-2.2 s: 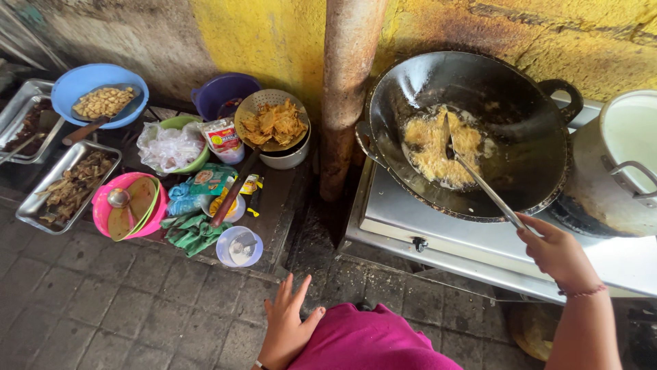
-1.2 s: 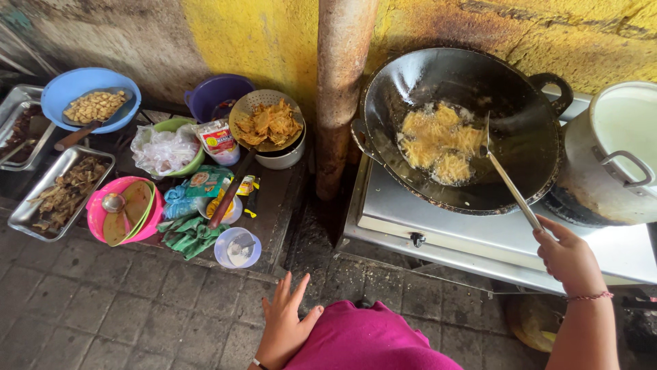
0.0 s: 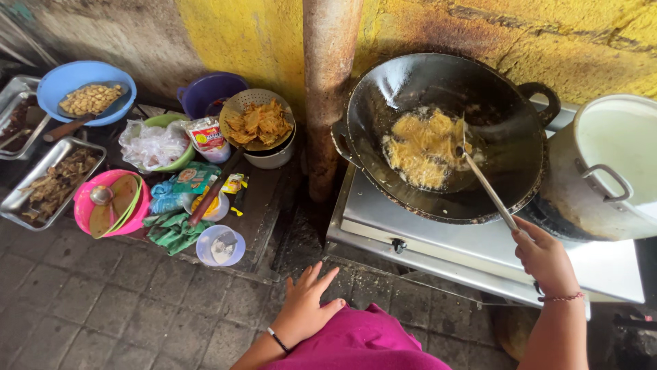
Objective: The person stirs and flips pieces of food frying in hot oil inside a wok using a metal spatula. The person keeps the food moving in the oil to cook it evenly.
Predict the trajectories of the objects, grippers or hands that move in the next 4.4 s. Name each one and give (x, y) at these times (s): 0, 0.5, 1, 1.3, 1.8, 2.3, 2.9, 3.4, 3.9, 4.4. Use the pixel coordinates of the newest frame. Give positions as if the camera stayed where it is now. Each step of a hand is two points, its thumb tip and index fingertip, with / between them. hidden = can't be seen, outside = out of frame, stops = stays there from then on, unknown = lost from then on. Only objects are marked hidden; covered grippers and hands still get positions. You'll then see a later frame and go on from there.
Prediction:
long metal spatula: (479, 175) (481, 171) (468, 166) (499, 166) (490, 179) (488, 181) (487, 172) (500, 186) (507, 192) (526, 173)
left hand: (343, 304)/(335, 269) (351, 302)/(341, 269) (348, 299)/(337, 267) (354, 299)/(344, 266) (360, 303)/(349, 269) (272, 369)/(279, 338) outside/(252, 359) outside/(243, 369) (240, 329)/(242, 297) (281, 327)/(279, 295)
right hand: (514, 232)/(512, 220) (522, 224)/(519, 212) (510, 213)/(504, 202) (536, 223)/(532, 210) (530, 238)/(525, 225) (519, 250)/(519, 234) (506, 246)/(516, 227) (515, 262)/(522, 248) (528, 265)/(540, 249) (556, 217)/(550, 202)

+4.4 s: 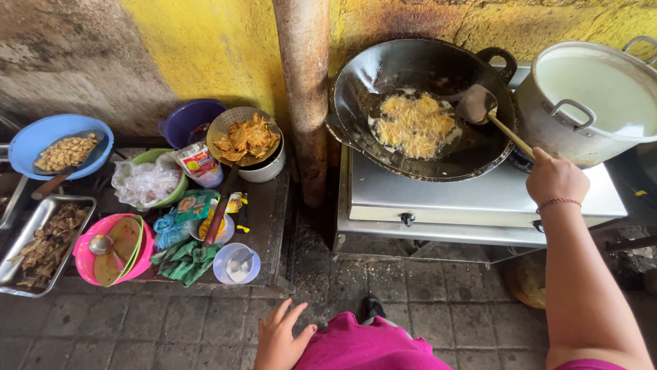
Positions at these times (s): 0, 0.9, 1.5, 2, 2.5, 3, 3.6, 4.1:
long metal spatula: (503, 127) (481, 154) (483, 154) (478, 149) (474, 152) (482, 153) (509, 142) (490, 140)
left hand: (316, 326)/(306, 296) (314, 326)/(302, 301) (314, 327)/(302, 305) (312, 326)/(301, 306) (312, 326)/(301, 308) (311, 328)/(301, 310) (311, 329)/(301, 311) (327, 319)/(315, 301)
right hand: (538, 158)/(529, 147) (506, 181)/(510, 171) (505, 185)/(509, 175) (499, 183)/(502, 174) (499, 184)/(500, 174) (506, 183)/(510, 172) (535, 174)/(537, 161) (525, 172)/(524, 156)

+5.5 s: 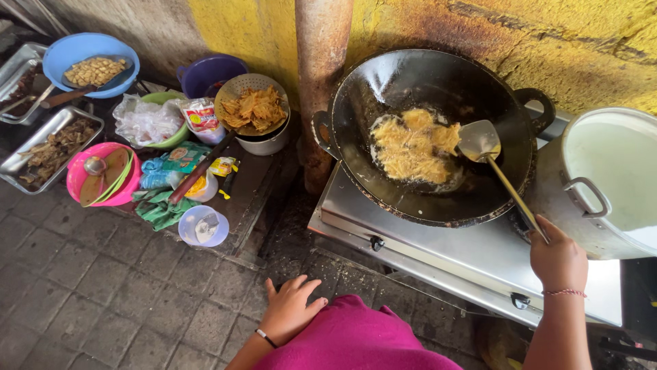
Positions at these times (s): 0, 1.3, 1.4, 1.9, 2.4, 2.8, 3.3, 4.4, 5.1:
long metal spatula: (503, 179) (466, 183) (459, 187) (452, 172) (478, 164) (478, 170) (484, 155) (478, 212) (467, 195)
left hand: (324, 302)/(316, 282) (323, 307)/(314, 288) (322, 307)/(314, 288) (321, 308)/(312, 290) (321, 309)/(312, 291) (312, 305)/(305, 287) (264, 283)/(260, 266) (256, 275)/(258, 256) (258, 257)/(257, 230)
right hand: (532, 232)/(538, 217) (506, 244)/(506, 226) (501, 243)/(501, 225) (491, 226)/(490, 208) (517, 224)/(519, 207) (515, 223)/(517, 207) (511, 206)/(516, 194) (503, 284)/(512, 271) (489, 257)/(498, 242)

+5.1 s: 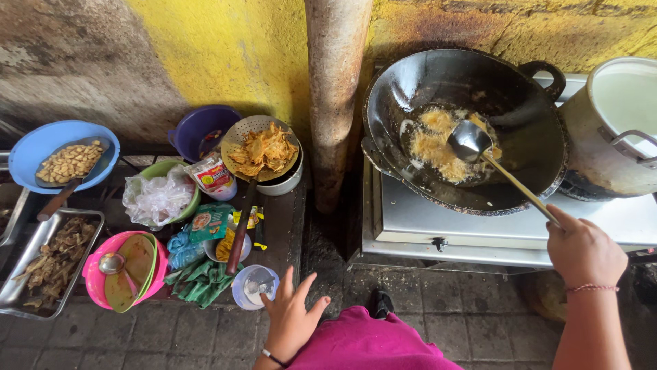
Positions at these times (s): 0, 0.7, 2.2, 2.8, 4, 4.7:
long metal spatula: (505, 174) (495, 149) (500, 140) (485, 139) (542, 162) (519, 178)
left hand: (328, 300)/(313, 273) (351, 307)/(337, 269) (345, 310)/(330, 273) (346, 310)/(332, 274) (348, 310)/(335, 273) (344, 310)/(330, 274)
right hand: (550, 225)/(551, 208) (536, 197)/(534, 183) (531, 173)/(533, 159) (517, 169)/(521, 156) (575, 204)/(576, 194) (560, 212)/(560, 204)

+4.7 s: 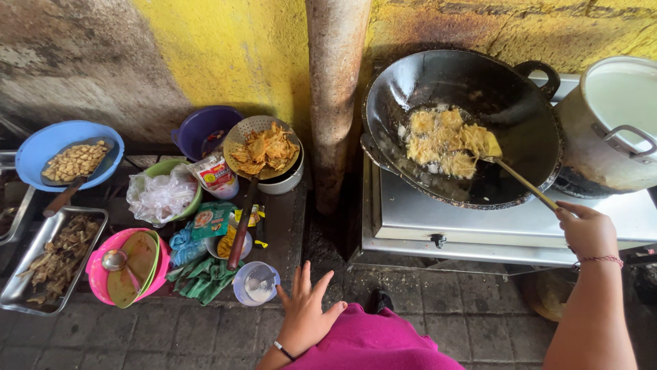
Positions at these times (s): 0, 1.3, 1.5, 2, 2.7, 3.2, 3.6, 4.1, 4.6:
long metal spatula: (516, 176) (521, 173) (528, 168) (502, 166) (504, 175) (495, 176) (450, 172) (467, 188) (518, 187)
left hand: (343, 306)/(330, 271) (343, 305)/(330, 272) (343, 306)/(331, 271) (341, 310)/(329, 276) (378, 317)/(360, 287) (395, 322)/(372, 298) (392, 325)/(368, 302) (396, 323)/(373, 300) (395, 320)/(374, 297)
right hand: (557, 209)/(557, 201) (555, 208)/(558, 200) (561, 206)/(565, 197) (543, 228)/(535, 221) (539, 240)/(537, 221) (547, 228)/(540, 207) (509, 213)/(499, 194) (534, 228)/(521, 211) (599, 230)/(581, 214)

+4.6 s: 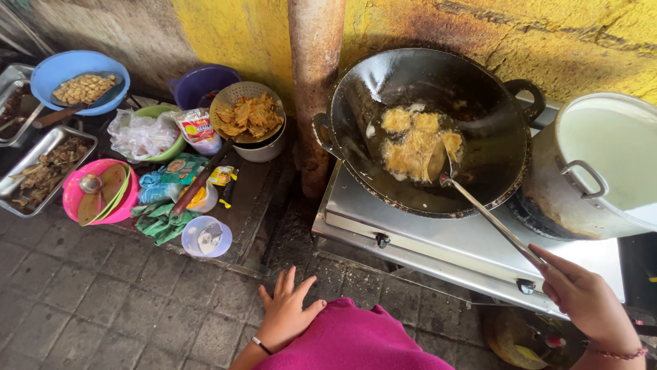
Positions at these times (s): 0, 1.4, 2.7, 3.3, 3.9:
long metal spatula: (480, 208) (417, 144) (473, 182) (422, 180) (443, 191)
right hand: (544, 268)/(534, 250) (450, 178)/(449, 165) (515, 234)/(514, 218) (484, 232)/(479, 212) (493, 237)/(492, 218)

